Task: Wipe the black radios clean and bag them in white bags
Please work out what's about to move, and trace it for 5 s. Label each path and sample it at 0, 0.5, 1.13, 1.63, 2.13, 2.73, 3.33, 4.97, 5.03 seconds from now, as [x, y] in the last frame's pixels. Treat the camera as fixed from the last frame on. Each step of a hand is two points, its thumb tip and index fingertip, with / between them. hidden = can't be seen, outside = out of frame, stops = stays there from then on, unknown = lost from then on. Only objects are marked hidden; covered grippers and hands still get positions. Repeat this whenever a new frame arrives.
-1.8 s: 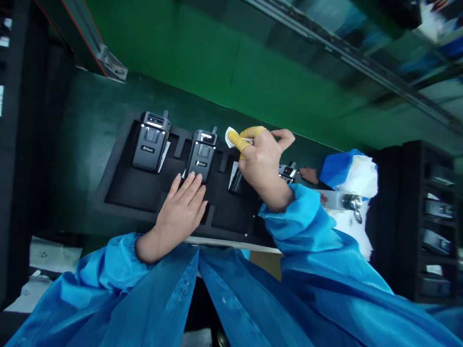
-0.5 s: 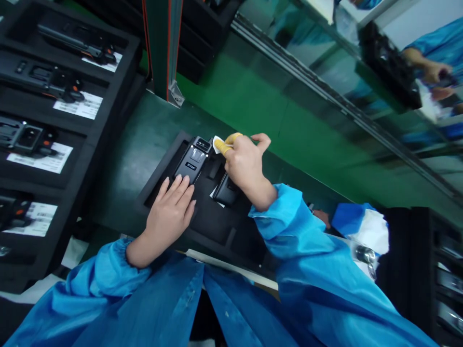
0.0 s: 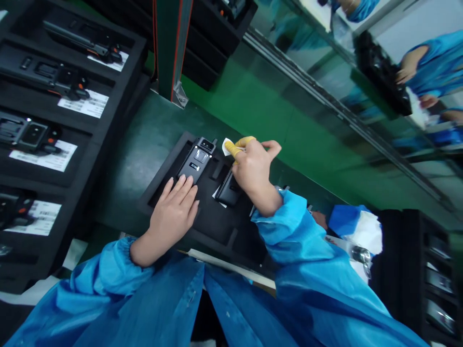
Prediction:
black radio: [196, 163] [196, 163] [196, 163] [193, 161] [205, 148] [195, 142] [194, 146] stops
black radio: [229, 189] [229, 189] [229, 189] [229, 189] [229, 189] [229, 189] [234, 178] [241, 168] [241, 168]
black radio: [272, 205] [272, 205] [272, 205] [272, 205] [272, 205] [272, 205] [269, 202] [282, 197] [282, 197]
black radio: [302, 219] [302, 219] [302, 219] [295, 224] [314, 228] [303, 218] [309, 223] stops
small white wipe: [227, 147] [205, 168] [322, 257] [315, 258] [307, 258] stops
left hand: [196, 199]/[199, 187] [194, 199]/[198, 187] [195, 188]/[191, 161] [194, 180]/[181, 151] [205, 151]/[196, 155] [168, 149]/[191, 152] [232, 202]/[230, 166] [277, 246]/[275, 220] [280, 250]/[278, 225]
right hand: [234, 150]/[223, 153] [214, 173]/[204, 175] [326, 271]/[319, 261] [288, 236]/[309, 225] [311, 235]/[316, 226] [305, 233]/[300, 231] [249, 215]/[272, 203] [331, 279]/[325, 267] [327, 278]/[319, 267]

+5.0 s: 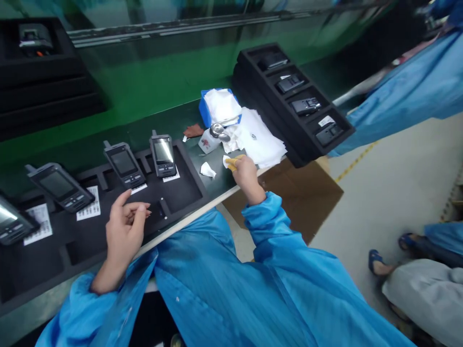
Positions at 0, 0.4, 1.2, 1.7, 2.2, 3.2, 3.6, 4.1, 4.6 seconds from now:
small white wipe: [227, 162] [162, 146] [168, 144] [164, 145] [143, 151] [114, 156] [126, 154] [140, 182] [107, 192]
left hand: [142, 207]/[131, 191] [174, 197]/[174, 184] [173, 197]/[173, 183] [173, 197]/[173, 184] [157, 202]/[157, 191] [150, 206]/[149, 193] [150, 206]/[149, 193] [144, 208]/[147, 199] [98, 227]/[104, 215]
right hand: [234, 168]/[228, 166] [171, 144]/[164, 147] [175, 152]/[167, 153] [171, 148]/[167, 150] [155, 148]/[146, 153] [127, 162]/[128, 164] [139, 158]/[133, 161] [150, 178]/[141, 184] [119, 191]/[117, 195]

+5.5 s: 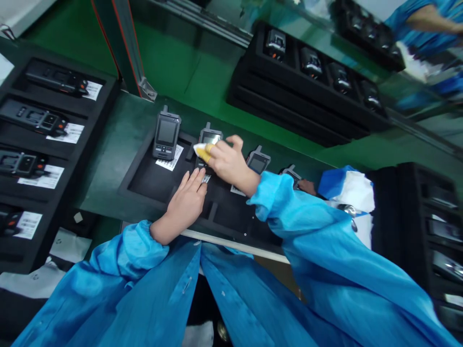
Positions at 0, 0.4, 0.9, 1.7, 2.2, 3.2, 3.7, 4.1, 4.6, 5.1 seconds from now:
small white wipe: [200, 149] [208, 167] [203, 162] [204, 167] [161, 145] [173, 132] [171, 144] [263, 162] [267, 165] [163, 129]
left hand: [202, 190]/[207, 183] [202, 189]/[206, 182] [201, 189]/[203, 185] [196, 187]/[201, 181] [162, 176]/[169, 163] [159, 179]/[170, 170] [156, 180]/[168, 169] [147, 179]/[151, 158] [153, 177]/[160, 160] [155, 178]/[162, 163]
right hand: [204, 156]/[200, 156] [215, 173]/[206, 171] [211, 164]/[202, 162] [213, 173]/[203, 173] [165, 145]/[164, 147] [177, 139]/[172, 141] [175, 150]/[170, 150] [270, 173]/[259, 165] [278, 174]/[263, 166] [168, 134]/[165, 142]

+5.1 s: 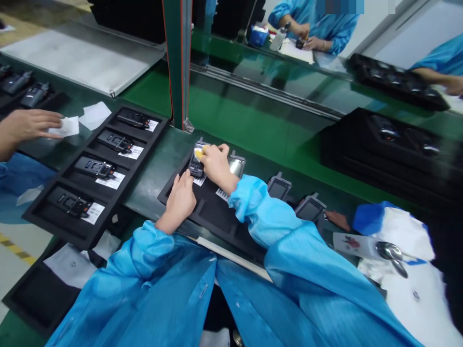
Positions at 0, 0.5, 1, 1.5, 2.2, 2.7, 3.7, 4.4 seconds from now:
black radio: [309, 209] [309, 209] [309, 209] [309, 209] [309, 209] [309, 209] [323, 223] [384, 220]
small white wipe: [198, 153] [273, 153] [231, 162] [288, 214] [354, 279] stops
white bag with recycling logo: hidden hidden hidden hidden outside [454, 301] [281, 254] [292, 255]
left hand: [187, 191]/[194, 179] [193, 196]/[203, 190] [218, 207]/[228, 203] [217, 208]/[224, 213] [224, 211]/[227, 212] [231, 210]/[232, 211] [290, 228]/[269, 225] [300, 239]/[282, 232]
right hand: [202, 157]/[198, 163] [279, 158]/[268, 153] [238, 166]/[229, 171] [299, 221]/[284, 213] [411, 285]/[409, 275] outside/[460, 301] [314, 193]/[312, 195] [458, 198]/[413, 188]

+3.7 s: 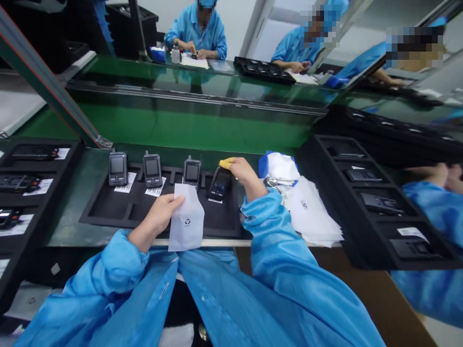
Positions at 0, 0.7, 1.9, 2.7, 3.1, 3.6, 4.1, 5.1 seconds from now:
black radio: [220, 183] [215, 162] [211, 173] [207, 185] [214, 199] [225, 197] [216, 195] [216, 195]
small white wipe: [248, 209] [248, 209] [248, 209] [248, 209] [248, 209] [248, 209] [251, 190] [189, 180]
white bag with recycling logo: [187, 218] [187, 214] [187, 218] [192, 212] [210, 206] [229, 196] [217, 193] [217, 193]
left hand: [190, 196]/[186, 201] [193, 200]/[188, 201] [186, 190]/[184, 195] [193, 197]/[192, 193] [213, 180]/[214, 180] [228, 156]/[234, 167] [210, 190]/[214, 183] [191, 209]/[193, 197]
right hand: [217, 165]/[217, 166] [242, 137]/[233, 139] [221, 145]/[221, 148] [206, 158]/[208, 162] [217, 181]/[217, 179] [280, 211]/[278, 205] [252, 196]/[247, 192] [194, 182]/[189, 185]

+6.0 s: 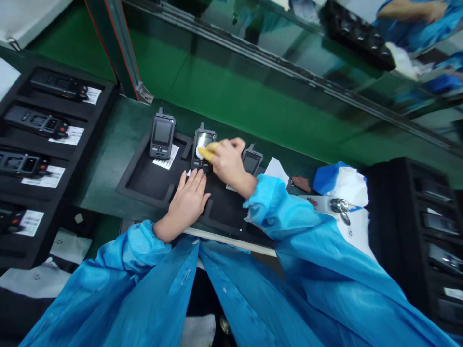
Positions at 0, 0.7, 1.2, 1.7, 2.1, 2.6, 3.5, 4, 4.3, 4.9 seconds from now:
black radio: [250, 162] [250, 162] [250, 162] [250, 162] [250, 162] [251, 157] [347, 155] [328, 142] [327, 146] [350, 172]
small white wipe: [200, 151] [372, 210] [337, 238] [346, 248] hidden hidden hidden hidden hidden hidden
white bag with recycling logo: [360, 234] [360, 234] [360, 234] [366, 231] [374, 227] [252, 209] [242, 192] [246, 192] [247, 190] [242, 190]
left hand: [207, 192]/[207, 177] [204, 191]/[206, 183] [230, 203]/[230, 195] [246, 212]/[239, 201] [319, 218]/[290, 197] [274, 196]/[248, 182] [269, 196]/[249, 188] [266, 199]/[244, 196] [266, 198]/[248, 191] [269, 182]/[240, 187]
right hand: [208, 154]/[199, 154] [354, 214]/[352, 199] [332, 238]/[326, 229] unknown

